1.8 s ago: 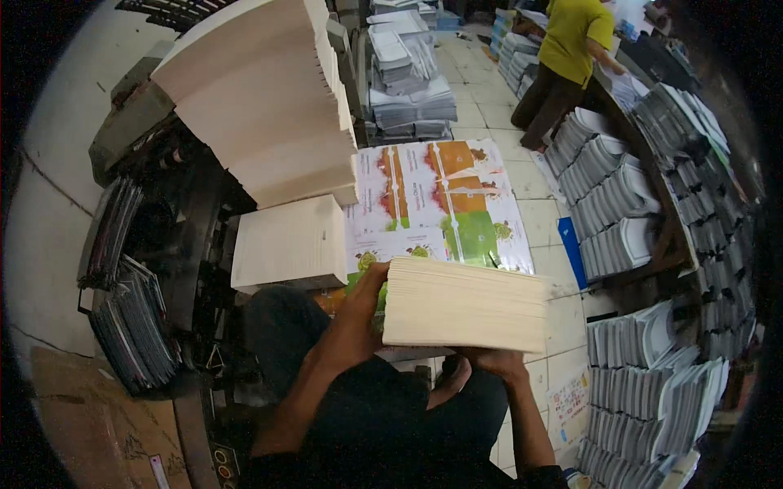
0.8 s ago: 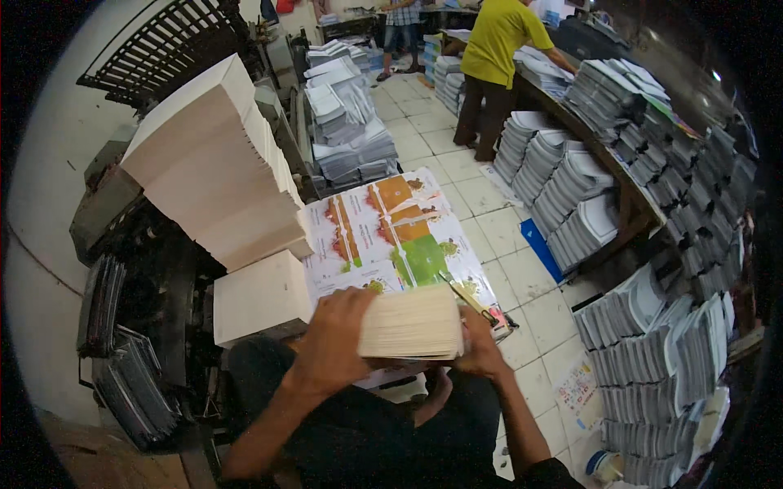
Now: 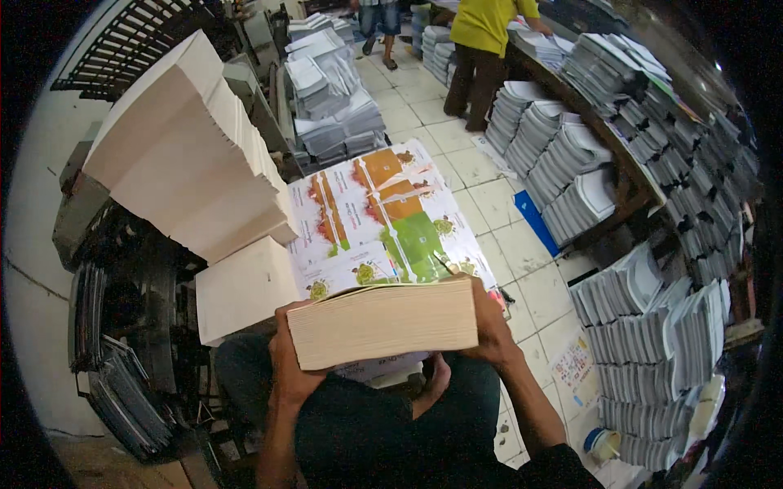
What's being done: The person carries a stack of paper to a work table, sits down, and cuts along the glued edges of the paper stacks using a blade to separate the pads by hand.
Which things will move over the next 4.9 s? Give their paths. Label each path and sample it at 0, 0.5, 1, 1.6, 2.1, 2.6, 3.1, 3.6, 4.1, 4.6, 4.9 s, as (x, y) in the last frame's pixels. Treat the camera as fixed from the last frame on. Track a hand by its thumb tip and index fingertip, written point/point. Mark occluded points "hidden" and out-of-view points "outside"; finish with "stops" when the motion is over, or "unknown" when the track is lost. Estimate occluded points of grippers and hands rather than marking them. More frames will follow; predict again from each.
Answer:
thick stack of cream folded paper: (383, 325) (395, 320) (399, 316) (381, 312) (381, 311) (378, 298) (385, 306) (374, 321) (381, 321) stops
yellow utility knife: (451, 269) (451, 269) (451, 269) (451, 269) (451, 269) (451, 269) (451, 269) (476, 285) (447, 332) (449, 344) (451, 343)
left hand: (345, 343)/(304, 297) (352, 347)/(324, 309) (354, 347)/(316, 291) (354, 346)/(322, 293) (359, 343)/(335, 295) (363, 345)/(357, 268) (355, 343)/(326, 281) (386, 342)/(391, 280) (384, 352)/(375, 280) stops
right hand: (437, 336)/(448, 279) (438, 334)/(447, 284) (444, 323)/(454, 280) (423, 341)/(388, 258) (421, 332)/(396, 270) (413, 333)/(417, 270) (419, 343)/(428, 275) (461, 287)/(468, 263) (480, 366)/(467, 330) (487, 379)/(454, 341) (487, 382)/(454, 341)

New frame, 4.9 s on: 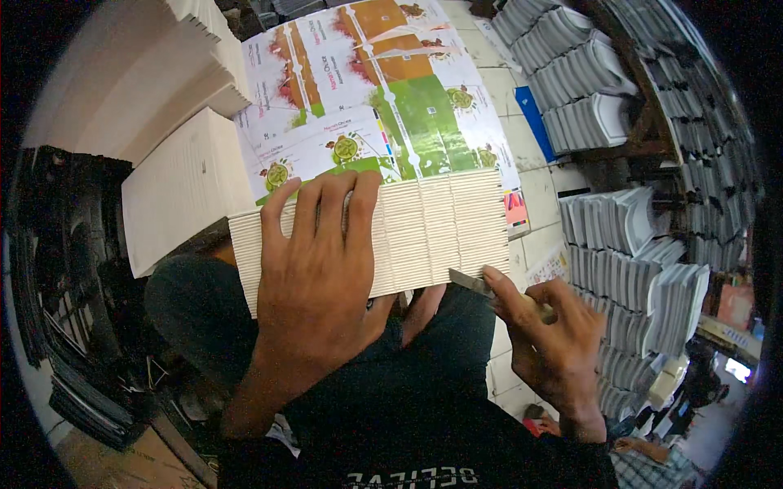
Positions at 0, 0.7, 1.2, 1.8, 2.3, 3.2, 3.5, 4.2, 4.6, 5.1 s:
thick stack of cream folded paper: (373, 238) (373, 243) (373, 247) (373, 247) (372, 248) (373, 255) stops
yellow utility knife: (500, 295) (498, 302) (496, 303) (494, 299) (497, 293) (495, 283) (491, 255) (496, 272) (487, 267) (493, 262)
right hand: (511, 328)/(484, 274) (506, 325)/(486, 279) (511, 340)/(484, 279) (509, 333)/(483, 278) (506, 318)/(487, 270) (512, 314)/(484, 258) (500, 280)/(488, 235) (501, 293)/(486, 247) (501, 288)/(485, 236) (507, 286)/(486, 231)

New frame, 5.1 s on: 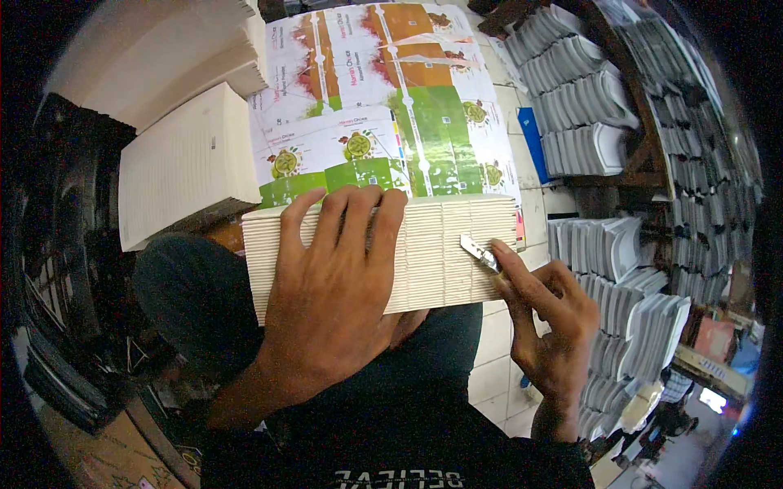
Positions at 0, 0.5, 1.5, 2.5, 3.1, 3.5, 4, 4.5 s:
thick stack of cream folded paper: (383, 258) (383, 258) (381, 256) (374, 235) (371, 242) stops
yellow utility knife: (505, 273) (507, 258) (492, 257) (464, 316) (461, 308) (462, 300) (457, 279) (468, 285)
right hand: (506, 297)/(497, 242) (505, 284)/(504, 229) (494, 280)/(487, 233) (478, 337)/(456, 295) (466, 328)/(443, 292) (473, 322)/(447, 283) (463, 307)/(439, 272) (473, 308)/(447, 270)

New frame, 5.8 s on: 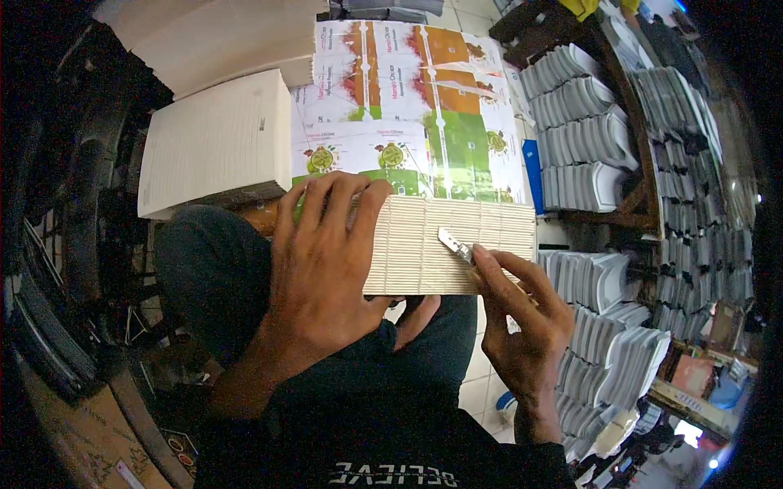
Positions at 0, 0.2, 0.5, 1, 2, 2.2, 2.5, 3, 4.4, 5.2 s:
thick stack of cream folded paper: (410, 244) (408, 245) (410, 244) (410, 245) (410, 246) (403, 245) (398, 236) stops
yellow utility knife: (486, 265) (486, 264) (475, 249) (487, 252) (481, 251) (482, 242) (506, 288) (440, 303) (446, 270) (445, 261)
left hand: (377, 273)/(382, 184) (376, 276)/(385, 187) (380, 273)/(381, 185) (382, 274)/(383, 185) (384, 278)/(383, 187) (383, 277)/(378, 185) (365, 260)/(349, 162) (364, 266)/(346, 172) stops
right hand: (487, 285)/(477, 252) (483, 291)/(477, 250) (483, 268)/(470, 234) (487, 276)/(479, 236) (488, 277)/(472, 238) (507, 264)/(500, 222) (505, 306)/(503, 272) (440, 328)/(422, 290) (445, 304)/(430, 262) (452, 286)/(435, 253)

